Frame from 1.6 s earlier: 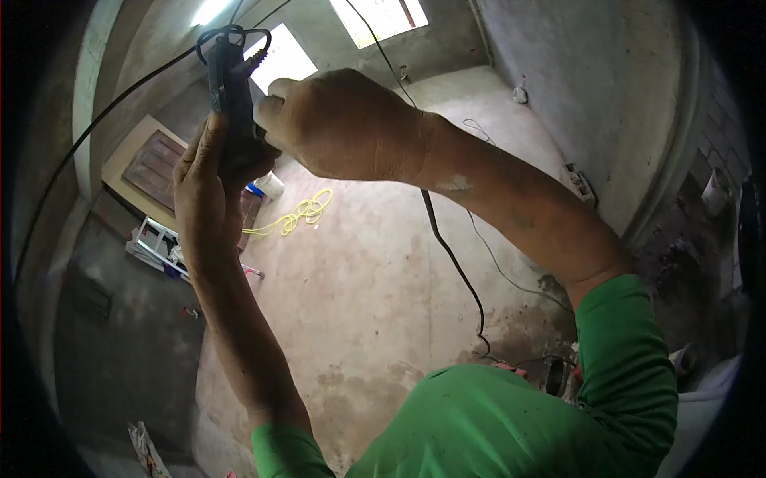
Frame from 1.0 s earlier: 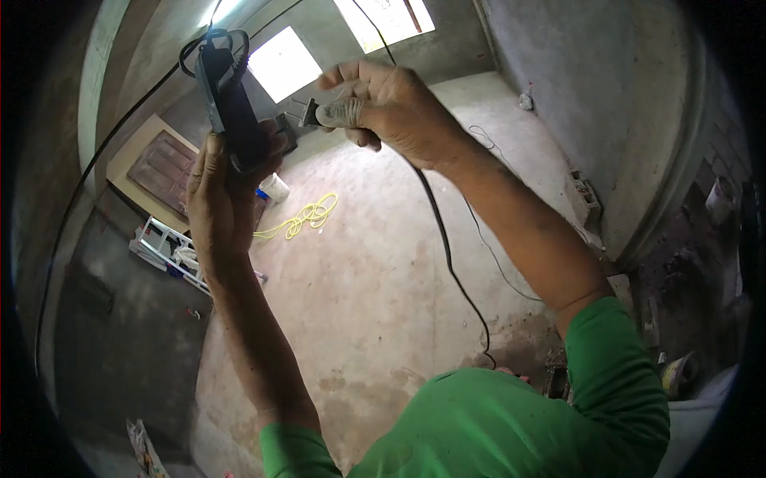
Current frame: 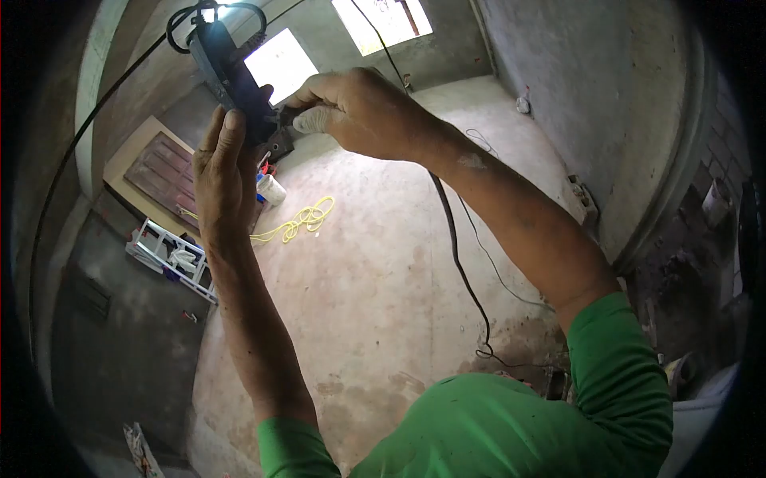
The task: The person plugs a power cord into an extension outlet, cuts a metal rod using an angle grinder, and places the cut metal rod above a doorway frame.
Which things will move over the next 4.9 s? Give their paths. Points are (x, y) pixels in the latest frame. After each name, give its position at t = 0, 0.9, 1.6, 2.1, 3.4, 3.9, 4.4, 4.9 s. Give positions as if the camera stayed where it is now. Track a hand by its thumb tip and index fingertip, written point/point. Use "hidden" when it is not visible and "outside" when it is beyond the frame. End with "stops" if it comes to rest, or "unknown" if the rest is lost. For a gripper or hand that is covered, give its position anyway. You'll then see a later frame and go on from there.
black extension outlet strip: (233, 81) (234, 74) (240, 72) (234, 62) hidden hidden hidden hidden
black power cord with plug: (455, 245) (459, 252) (441, 256) (433, 279) (437, 301) stops
red and gray angle grinder: hidden hidden hidden hidden (600, 397) (599, 403) (524, 434) (352, 392)
left hand: (230, 109)/(250, 89) (232, 114)/(247, 92) (242, 117)/(248, 92) (239, 118)/(254, 99) (342, 371)/(325, 361) (338, 376)/(322, 366) (343, 338)/(339, 326) (273, 389)/(273, 391)
right hand: (301, 122)/(292, 106) (291, 93)/(292, 88) (276, 107)/(294, 88) (310, 94)/(317, 91) (605, 384)/(597, 395) (605, 390)/(599, 393) (517, 430)/(520, 431) (338, 395)/(355, 389)

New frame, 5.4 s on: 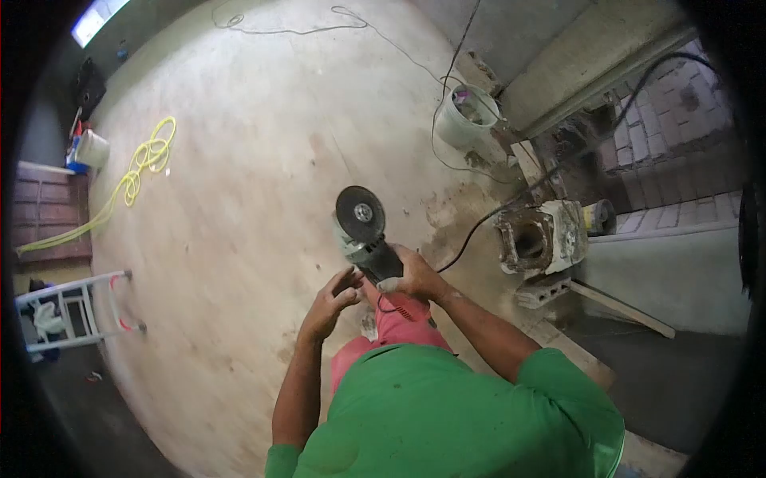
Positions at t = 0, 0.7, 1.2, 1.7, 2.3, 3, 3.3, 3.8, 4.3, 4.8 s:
black power cord with plug: (539, 182) (539, 182) (539, 182) (539, 182) (401, 101) (399, 88) (450, 87) stops
red and gray angle grinder: (376, 253) (323, 67) (350, 17) outside outside outside (423, 7) (436, 9) (432, 7) (441, 18)
left hand: (355, 289)/(353, 273) (315, 52)/(313, 58) (340, 7)/(347, 15) (371, 11)/(380, 31) outside outside/(402, 3) (422, 11)/(423, 14) (432, 5)/(429, 12) (430, 0)/(433, 9) (440, 12)/(444, 19)
right hand: (381, 286)/(377, 249) (314, 84)/(326, 79) (337, 24)/(347, 30) outside/(394, 7) (390, 38)/(394, 50) (390, 55)/(403, 70) outside/(420, 13) (416, 5)/(425, 14) (418, 1)/(422, 8) (432, 11)/(433, 19)

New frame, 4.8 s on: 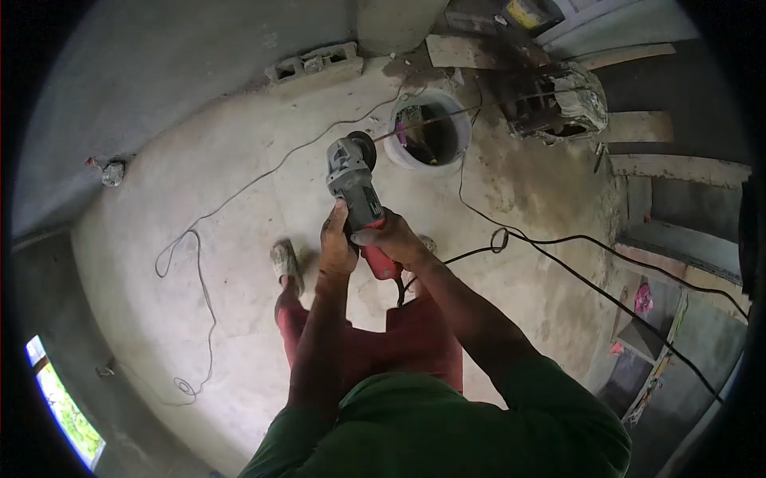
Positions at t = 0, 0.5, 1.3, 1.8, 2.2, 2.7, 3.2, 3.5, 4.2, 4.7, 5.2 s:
red and gray angle grinder: (364, 208) (332, 196) (332, 197) (326, 194) (328, 197) (320, 199) (321, 199) (335, 196) (352, 192) (350, 195) (357, 201)
left hand: (338, 202)/(355, 193) (311, 193)/(324, 184) (312, 189)/(330, 186) (300, 184)/(321, 178) (308, 187)/(326, 185) (302, 191)/(319, 188) (296, 187)/(317, 183) (336, 194)/(350, 192) (365, 210)/(361, 187) (363, 218)/(353, 191) (369, 224)/(358, 203)
right hand: (356, 238)/(359, 224) (326, 218)/(331, 212) (325, 214)/(327, 212) (320, 215)/(327, 211) (321, 213)/(326, 215) (317, 218)/(318, 217) (314, 218)/(320, 215) (336, 211)/(335, 214) (353, 166)/(348, 180) (354, 179)/(351, 187) (362, 186)/(355, 199)

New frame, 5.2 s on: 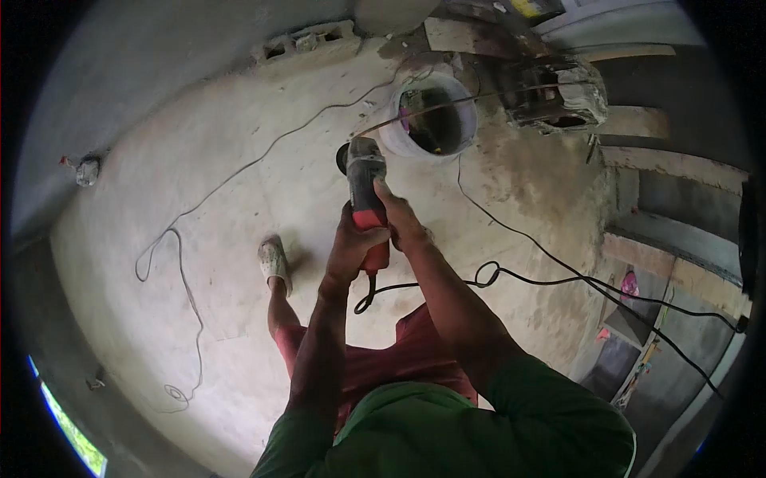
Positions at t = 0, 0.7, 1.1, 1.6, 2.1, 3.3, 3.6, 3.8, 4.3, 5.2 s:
red and gray angle grinder: (369, 202) (356, 190) (347, 193) (343, 191) (344, 189) (391, 140) stops
left hand: (385, 232)/(369, 204) (346, 205)/(358, 218) (323, 195)/(348, 189) (312, 181)/(337, 173) (316, 182)/(340, 172) (354, 150)/(353, 145) (366, 133)/(358, 123) (368, 134)/(366, 126) stops
right hand: (375, 186)/(364, 199) (349, 215)/(350, 206) (342, 226)/(342, 209) (334, 221)/(349, 204) (339, 219)/(352, 203) (391, 162)/(405, 152) stops

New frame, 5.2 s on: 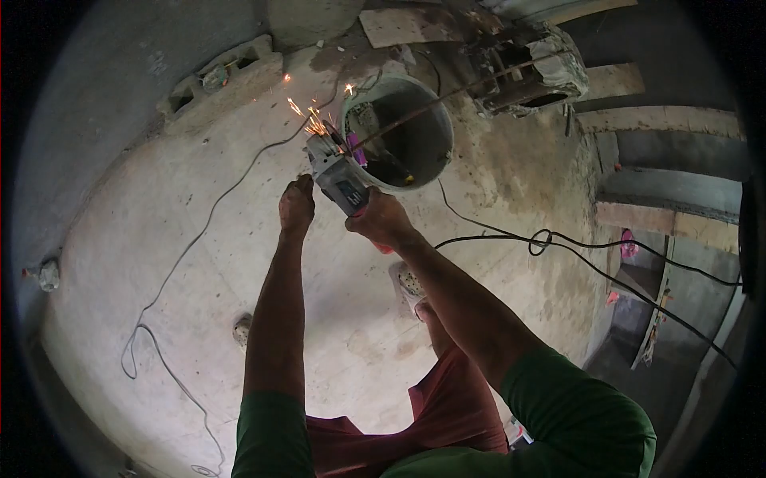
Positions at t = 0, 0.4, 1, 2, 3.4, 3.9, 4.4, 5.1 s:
red and gray angle grinder: (346, 188) (348, 189) (432, 204) (446, 210) (386, 233) (356, 236) (360, 237) (366, 235)
long rusty metal rod: (431, 105) (428, 105) (409, 137) (419, 133) (421, 155) (416, 165) stops
left hand: (310, 181)/(309, 177) (313, 183)/(310, 178) (324, 213)/(322, 215) (331, 193)/(327, 191) (344, 222)/(344, 222) (336, 223)/(335, 217) stops
right hand: (355, 221)/(371, 200) (356, 221)/(372, 200) (422, 234)/(429, 216) (430, 247)/(435, 219) (384, 262)/(398, 234) (361, 265)/(376, 238) (364, 266)/(379, 239) (367, 264)/(385, 239)

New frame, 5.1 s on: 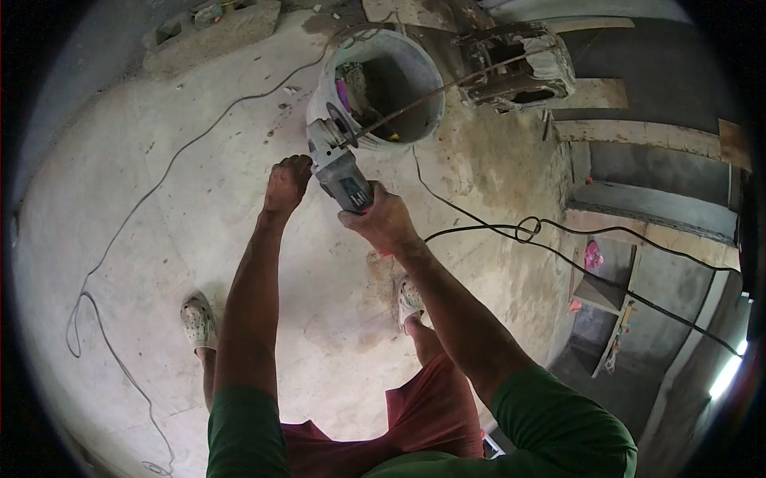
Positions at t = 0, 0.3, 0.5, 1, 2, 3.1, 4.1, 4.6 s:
red and gray angle grinder: (346, 180) (347, 182) (346, 183) (350, 184) (351, 184) (350, 185) (348, 185) (364, 166)
long rusty metal rod: (423, 98) (424, 96) (413, 102) (392, 111) (384, 117) (376, 117) (378, 115) (416, 106)
left hand: (309, 168)/(308, 165) (310, 167)/(309, 163) (311, 167)/(306, 168) (311, 168)/(306, 170) (313, 168)/(305, 173) (314, 167)/(305, 170) (311, 166)/(304, 169) (303, 181)/(288, 203)

